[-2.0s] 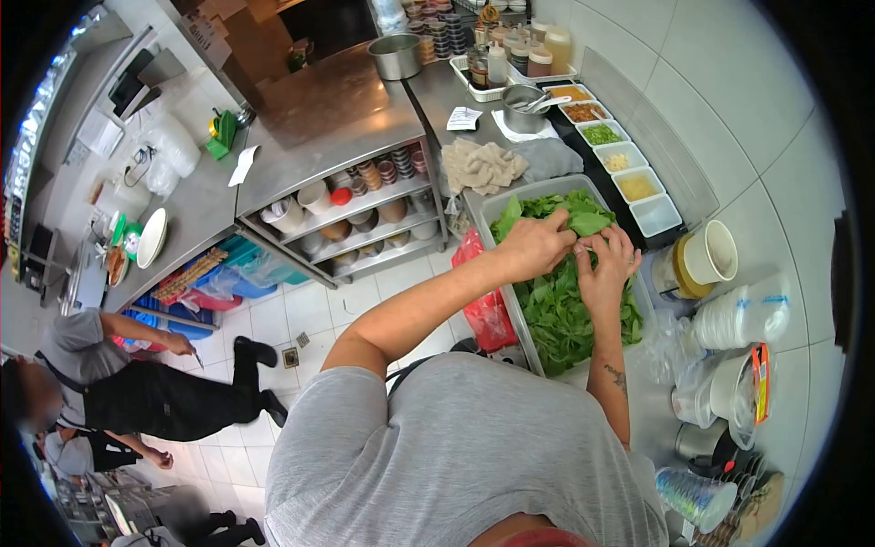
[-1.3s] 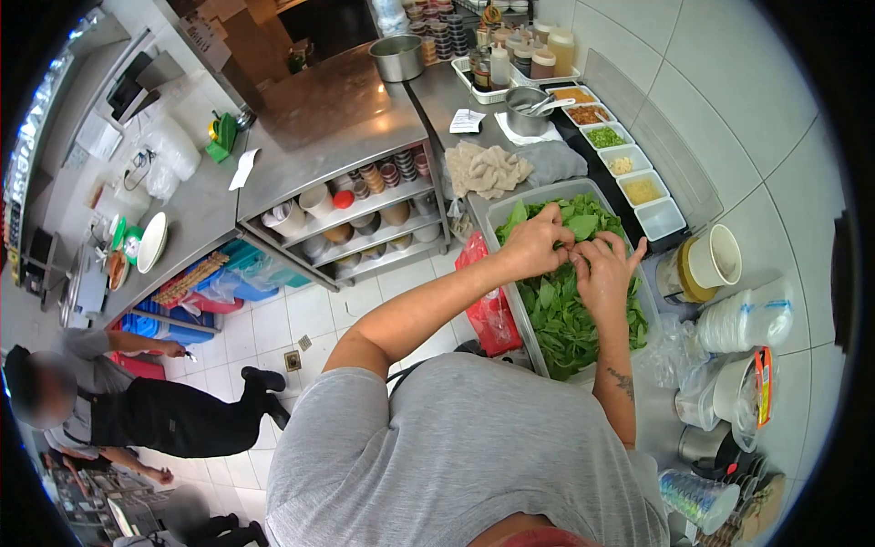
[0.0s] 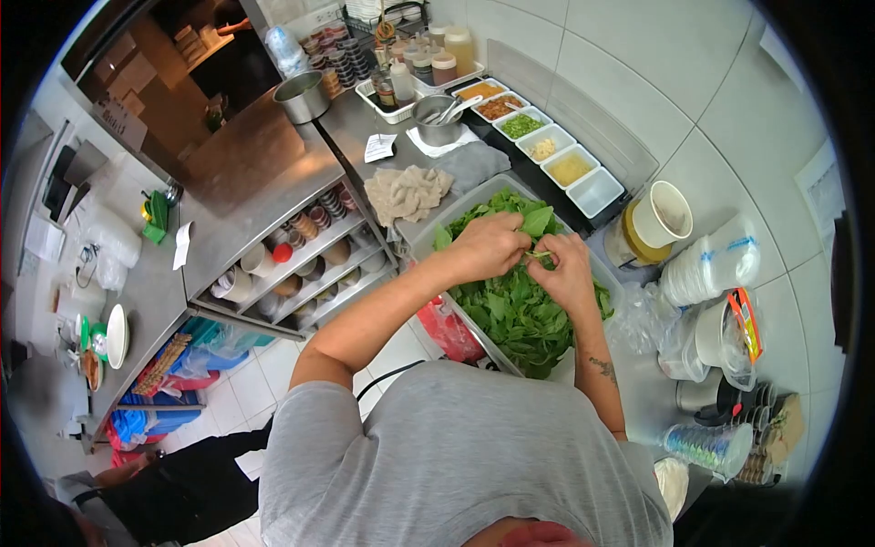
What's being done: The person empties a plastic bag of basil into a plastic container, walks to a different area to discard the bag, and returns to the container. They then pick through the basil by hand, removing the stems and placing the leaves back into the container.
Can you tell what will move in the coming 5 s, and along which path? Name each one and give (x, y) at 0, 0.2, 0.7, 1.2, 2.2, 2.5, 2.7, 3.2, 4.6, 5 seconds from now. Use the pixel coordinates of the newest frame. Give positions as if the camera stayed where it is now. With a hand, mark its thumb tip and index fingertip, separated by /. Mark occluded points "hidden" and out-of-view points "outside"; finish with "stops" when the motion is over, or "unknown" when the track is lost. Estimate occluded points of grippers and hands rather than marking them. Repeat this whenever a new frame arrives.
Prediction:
basil sprig: (533, 252) (536, 250) (530, 249) (544, 239) (536, 248) (540, 245) (544, 248) (545, 254) (565, 299) (571, 306)
small handful of basil leaves: hidden hidden hidden hidden hidden hidden hidden (495, 241) (475, 248) hidden
left hand: (518, 253)/(523, 247) (515, 245)/(521, 240) (489, 206)/(495, 207) (490, 258)/(496, 241) (528, 247)/(533, 235) (532, 250)/(531, 242) (538, 256)/(537, 251) (515, 247)/(519, 243) (495, 253)/(488, 249) (471, 264)/(473, 244)
right hand: (529, 260)/(540, 257) (532, 257)/(543, 256) (533, 257)/(537, 258) (542, 246)/(544, 250) (545, 249)/(538, 259) (545, 250)/(540, 262) (547, 256)/(543, 265) (540, 266)/(542, 270) (595, 282)/(571, 266) (577, 301)/(578, 277)

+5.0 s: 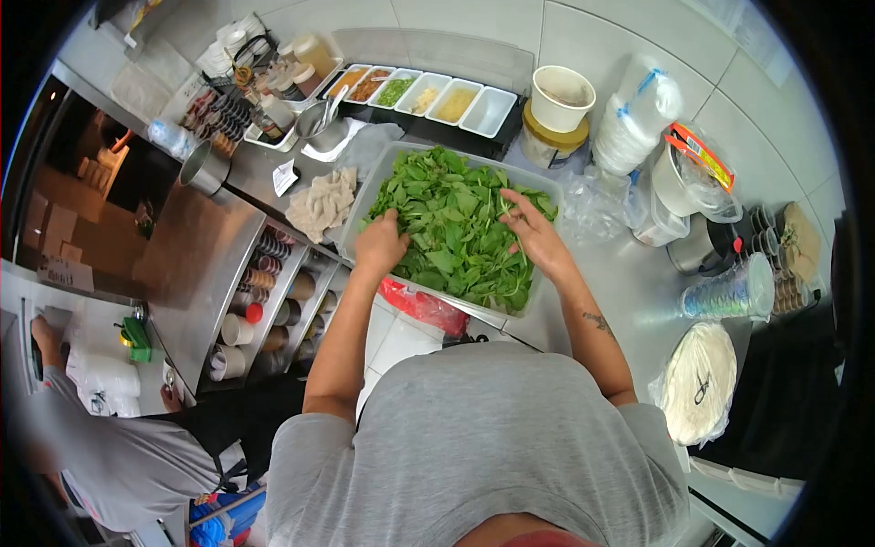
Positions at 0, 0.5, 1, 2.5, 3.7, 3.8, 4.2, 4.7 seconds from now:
small handful of basil leaves: hidden hidden hidden (324, 202) (104, 324) (101, 335) (112, 247) (207, 166)
left hand: (401, 236)/(394, 217) (508, 260)/(518, 251) (508, 268)/(519, 260) (341, 194)/(341, 194) (95, 323)/(98, 323) (103, 335)/(100, 337) (101, 240)/(106, 239) (205, 136)/(211, 131)
right hand: (510, 218)/(502, 195) (527, 242)/(511, 202) (516, 241)/(487, 217) (513, 209)/(502, 179) (243, 222)/(239, 214) (227, 225)/(222, 217) (248, 218)/(247, 209) (543, 251)/(545, 241)

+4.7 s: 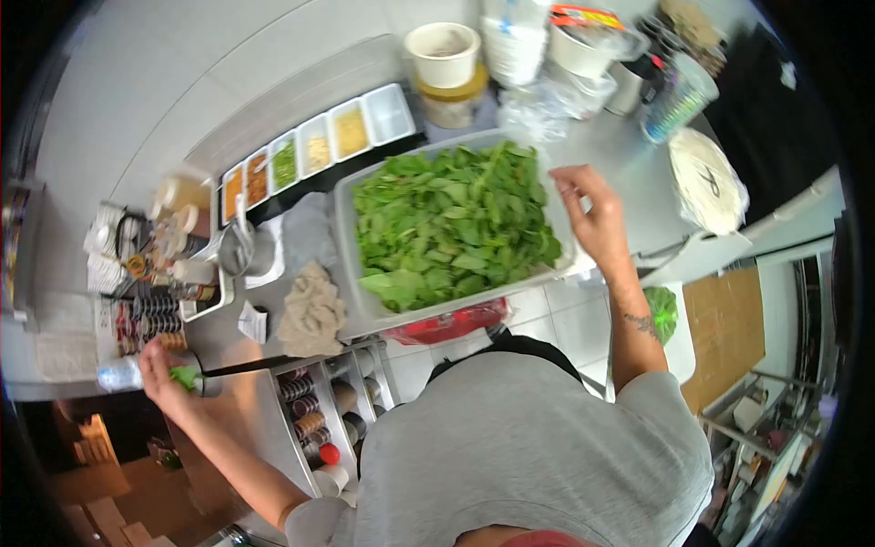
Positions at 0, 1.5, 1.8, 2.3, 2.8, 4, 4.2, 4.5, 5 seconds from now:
clear plastic bag with blue print: hidden (575, 274) (585, 276) (584, 276) (592, 273) (587, 273) (592, 271) (597, 269) (600, 271)
small handful of basil leaves: (182, 376) (543, 386) (524, 399) (528, 382) hidden (579, 296) (577, 301) hidden hidden
left hand: (155, 350)/(157, 341) (556, 353)/(549, 346) (540, 369)/(532, 362) (542, 353)/(541, 346) (570, 278)/(569, 262) (581, 279)/(577, 273) (578, 279)/(574, 276) (586, 273)/(583, 271) (582, 249)/(576, 247)
right hand: (563, 186)/(557, 176) (584, 256)/(593, 249) (586, 287)/(586, 290) (581, 291)/(579, 292) (586, 282)/(580, 281) (591, 270)/(584, 265) (593, 264)/(590, 261) (592, 269)/(593, 271) (601, 275)/(600, 285)

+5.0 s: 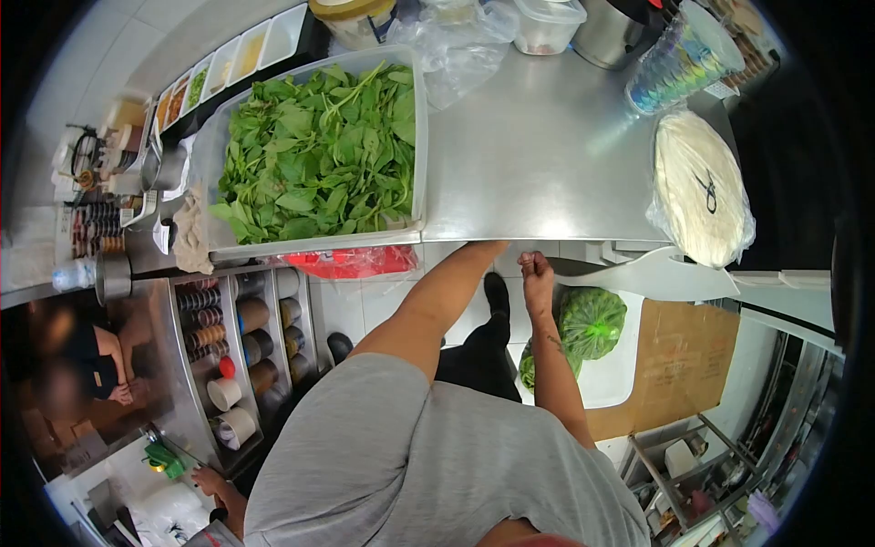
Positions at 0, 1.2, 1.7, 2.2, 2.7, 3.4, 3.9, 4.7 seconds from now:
clear plastic bag with blue print: (526, 249) (558, 319) (222, 280) (200, 144) (222, 162) (200, 175) (106, 158) (119, 132)
small handful of basil leaves: hidden (471, 312) (228, 358) (214, 276) (211, 265) (247, 218) (121, 141) (141, 158)
left hand: (511, 217)/(507, 213) (496, 294)/(497, 283) (197, 316)/(234, 277) (189, 215)/(201, 218) (203, 206)/(196, 223) (232, 178)/(241, 170) (115, 122)/(130, 116) (73, 185)/(62, 174)
right hand: (524, 254)/(521, 266) (630, 377)/(616, 356) (460, 271)/(399, 204) (363, 122)/(385, 121) (192, 121)/(194, 132) (191, 151)/(189, 151) (126, 88)/(134, 87) (91, 39)/(87, 58)

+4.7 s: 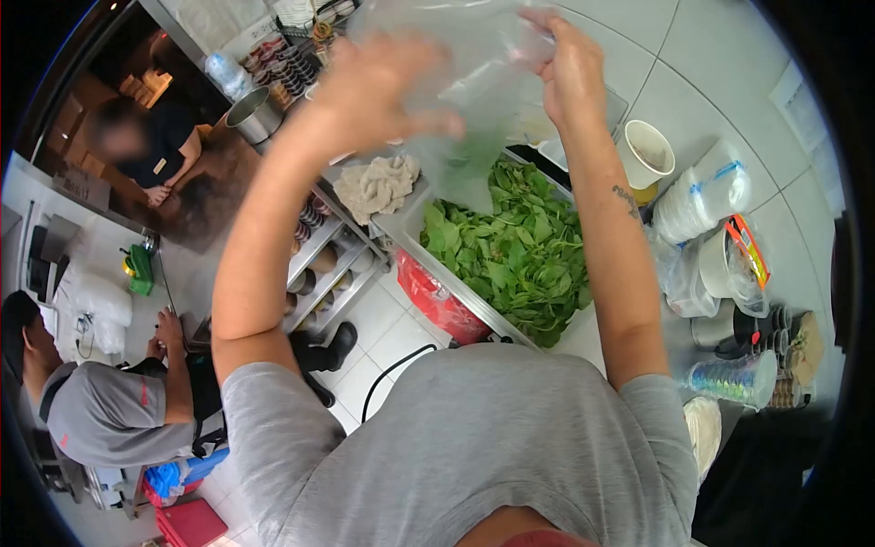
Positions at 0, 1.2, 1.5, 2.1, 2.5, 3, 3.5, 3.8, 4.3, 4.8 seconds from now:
clear plastic tub of basil: (503, 249) (513, 255) (525, 264) stops
clear plastic bag with blue print: (465, 96) (440, 96) (441, 102) (453, 111) (451, 151) (439, 157) (447, 119) stops
small handful of basil leaves: (474, 150) (444, 136) (438, 140) (440, 144) (441, 155) (443, 169) (444, 160) (453, 162) stops
basil sprig: hidden hidden hidden hidden hidden hidden hidden hidden (517, 202) (513, 227)
left hand: (438, 104)/(432, 75) (437, 143)/(428, 131) (459, 209)/(451, 194) (449, 93)/(456, 86) (456, 187)/(459, 168) (416, 159)/(411, 145) (415, 93)/(420, 84) (466, 188)/(467, 172) (484, 192)/(513, 164) (487, 221)/(494, 211)
right hand: (545, 20)/(518, 19) (620, 261)/(611, 228) (631, 259)/(621, 231) (632, 243)/(631, 216) (495, 142)/(487, 151) (472, 159)/(472, 155) (482, 90)/(504, 84) (531, 191)/(524, 175) (577, 261)/(579, 235) (575, 246)/(573, 235)

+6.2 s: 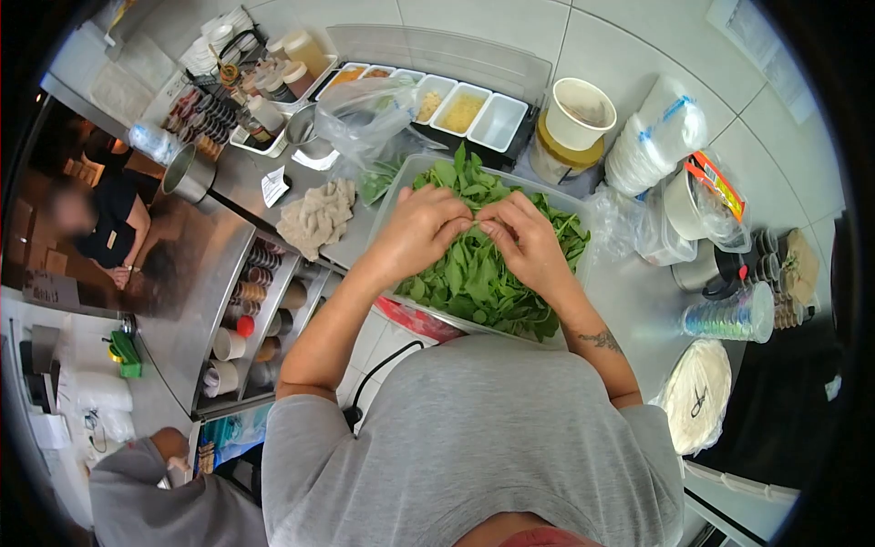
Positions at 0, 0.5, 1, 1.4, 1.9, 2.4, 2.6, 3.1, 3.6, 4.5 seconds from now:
basil sprig: (474, 224) (472, 238) (471, 239) (476, 239) (489, 241) (476, 230) (483, 232) (482, 228) (484, 225) (488, 218)
left hand: (464, 230)/(463, 223) (446, 214)/(450, 211) (430, 202)/(438, 192) (467, 233)/(469, 224) (437, 225)/(446, 223) (467, 234)/(466, 224) (464, 235)/(472, 220) (465, 235)/(473, 221) (468, 236)/(469, 219) (466, 217)/(472, 210)
right hand: (488, 228)/(485, 216) (492, 232)/(491, 227) (480, 238)/(484, 202) (474, 249)/(480, 193) (508, 233)/(506, 230) (480, 227)/(484, 233) (489, 240)/(495, 242) (493, 242)/(499, 240) (498, 236)/(504, 238) (497, 224)/(496, 234)

